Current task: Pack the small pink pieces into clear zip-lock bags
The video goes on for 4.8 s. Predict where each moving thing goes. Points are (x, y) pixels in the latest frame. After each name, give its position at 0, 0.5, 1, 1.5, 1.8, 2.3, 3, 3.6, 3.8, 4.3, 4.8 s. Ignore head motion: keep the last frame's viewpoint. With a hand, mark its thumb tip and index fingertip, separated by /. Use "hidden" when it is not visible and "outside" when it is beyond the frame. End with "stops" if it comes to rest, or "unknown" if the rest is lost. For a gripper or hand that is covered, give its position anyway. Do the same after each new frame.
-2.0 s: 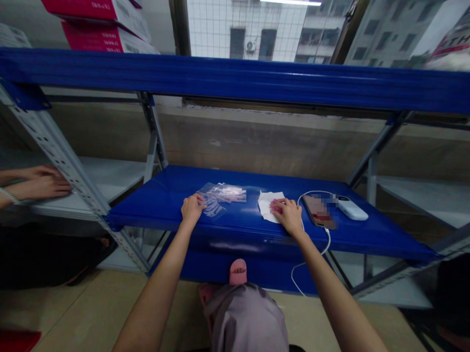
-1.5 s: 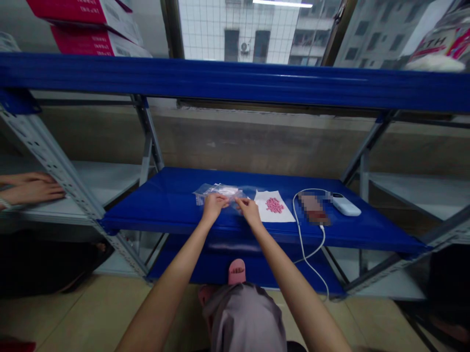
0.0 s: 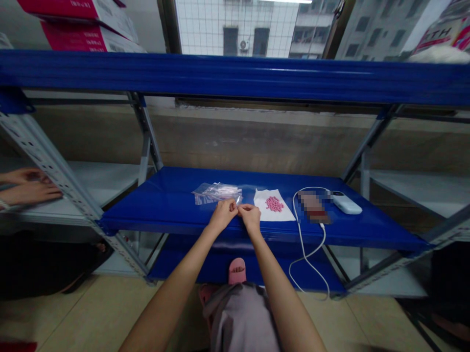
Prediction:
small clear zip-lock bag: (237, 205) (238, 208) (239, 207) (237, 208) (237, 206) (238, 208) (249, 208) (250, 215) (248, 216) (250, 217) (252, 212)
left hand: (235, 208)/(236, 211) (236, 207)/(236, 215) (238, 209)/(237, 213) (235, 205)/(236, 212) (235, 207)/(236, 211) (242, 218)/(247, 196) (253, 214)/(260, 195) (254, 222)/(261, 197) (252, 222)/(259, 202) (255, 233)/(258, 202) (252, 225)/(258, 215)
right hand: (238, 207)/(236, 207) (238, 204)/(236, 209) (240, 207)/(238, 208) (240, 207)/(238, 209) (238, 205)/(236, 205) (239, 206)/(240, 207) (249, 209)/(247, 198) (249, 214)/(243, 202) (245, 214)/(241, 202) (246, 211)/(244, 201) (247, 218)/(244, 203)

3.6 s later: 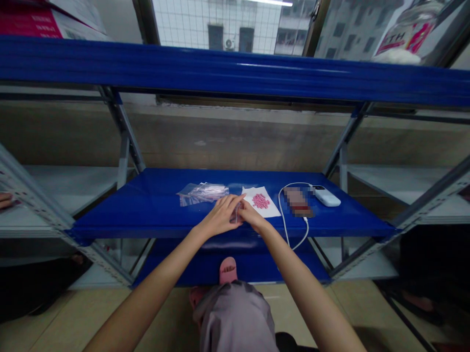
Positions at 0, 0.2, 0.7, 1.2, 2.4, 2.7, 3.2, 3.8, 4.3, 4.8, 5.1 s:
small clear zip-lock bag: (236, 214) (235, 215) (236, 216) (238, 211) (234, 208) (236, 209) (236, 209) (235, 208) (235, 208) (234, 207) (236, 198)
small pink piece: hidden hidden hidden hidden hidden hidden hidden hidden (247, 197) (238, 203) (242, 195)
left hand: (240, 221)/(246, 195) (239, 221)/(245, 200) (242, 231)/(244, 200) (239, 223)/(245, 214) (238, 217)/(241, 199) (239, 215)/(241, 196) (239, 215)/(239, 201) (239, 214)/(237, 201) (240, 215)/(238, 201) (239, 211)/(236, 197) (243, 204)/(239, 190)
right hand: (236, 213)/(229, 201) (231, 213)/(228, 201) (233, 210)/(231, 200) (234, 217)/(231, 202) (233, 209)/(231, 202) (237, 204)/(237, 197) (258, 205)/(257, 203) (255, 203)/(254, 203) (247, 197)/(246, 198) (241, 202)/(238, 202) (246, 197)/(240, 198)

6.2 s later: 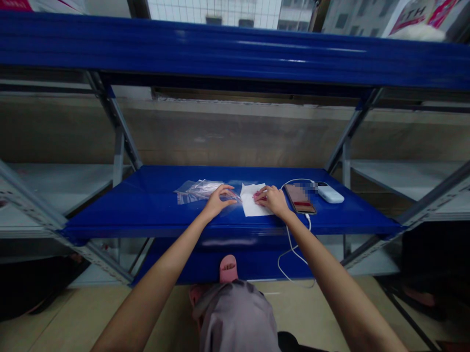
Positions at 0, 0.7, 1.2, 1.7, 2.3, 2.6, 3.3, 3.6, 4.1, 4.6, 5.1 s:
right hand: (257, 201)/(255, 199) (254, 193)/(253, 194) (242, 195)/(238, 195) (255, 197)/(253, 195) (259, 202)/(258, 202) (248, 194)/(246, 194) (241, 197)/(239, 197) (242, 196)/(238, 197) (242, 193)/(238, 192) (260, 197)/(258, 195) (263, 203)/(261, 205)

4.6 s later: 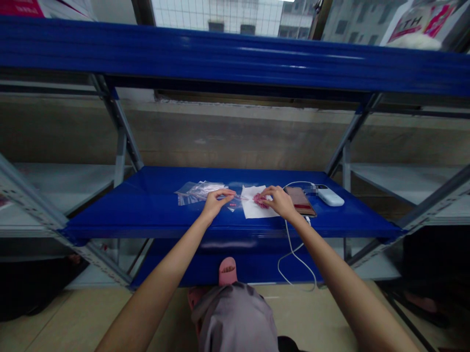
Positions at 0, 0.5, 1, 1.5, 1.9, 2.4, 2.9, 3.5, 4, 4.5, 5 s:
right hand: (260, 199)/(258, 197) (263, 206)/(261, 207) (259, 195)/(257, 196) (240, 194)/(239, 194) (240, 196)/(239, 197) (242, 193)/(240, 194) (241, 193)/(240, 193) (260, 203)/(259, 200) (258, 202)/(258, 202) (242, 195)/(241, 196) (243, 197)/(241, 198)

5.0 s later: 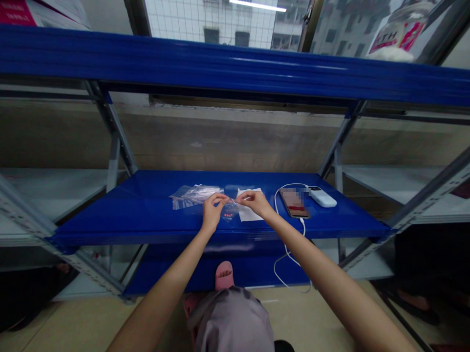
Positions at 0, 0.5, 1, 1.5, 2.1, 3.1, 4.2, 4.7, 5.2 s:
left hand: (229, 198)/(227, 199) (228, 198)/(231, 194) (229, 200)/(234, 198) (229, 198)/(228, 189) (231, 200)/(234, 193) (230, 200)/(229, 200) (230, 201)/(236, 201) (227, 199)/(232, 201) (227, 199)/(230, 201)
right hand: (238, 201)/(236, 202) (239, 199)/(237, 200) (238, 203)/(236, 204) (235, 201)/(235, 200) (239, 199)/(238, 200) (263, 209)/(261, 208) (239, 198)/(239, 198) (254, 193)/(252, 190) (253, 205)/(254, 203)

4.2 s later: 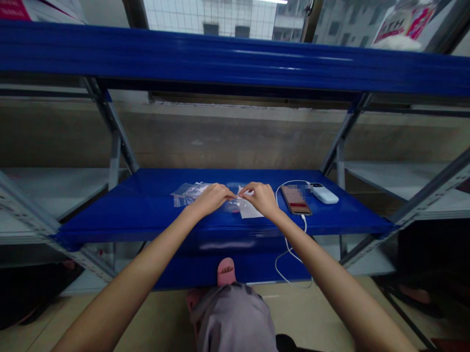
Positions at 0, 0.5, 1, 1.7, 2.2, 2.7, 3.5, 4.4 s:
left hand: (231, 198)/(237, 198) (228, 197)/(233, 199) (228, 197)/(232, 199) (230, 199)/(234, 201) (231, 199)/(235, 201) (231, 200)/(235, 202) (228, 197)/(232, 199) (229, 195)/(229, 192)
right hand: (240, 195)/(240, 195) (256, 190)/(253, 187) (255, 202)/(255, 200) (252, 200)/(252, 199) (251, 200)/(251, 199) (245, 188)/(244, 189) (237, 195)/(235, 198) (233, 196)/(233, 196)

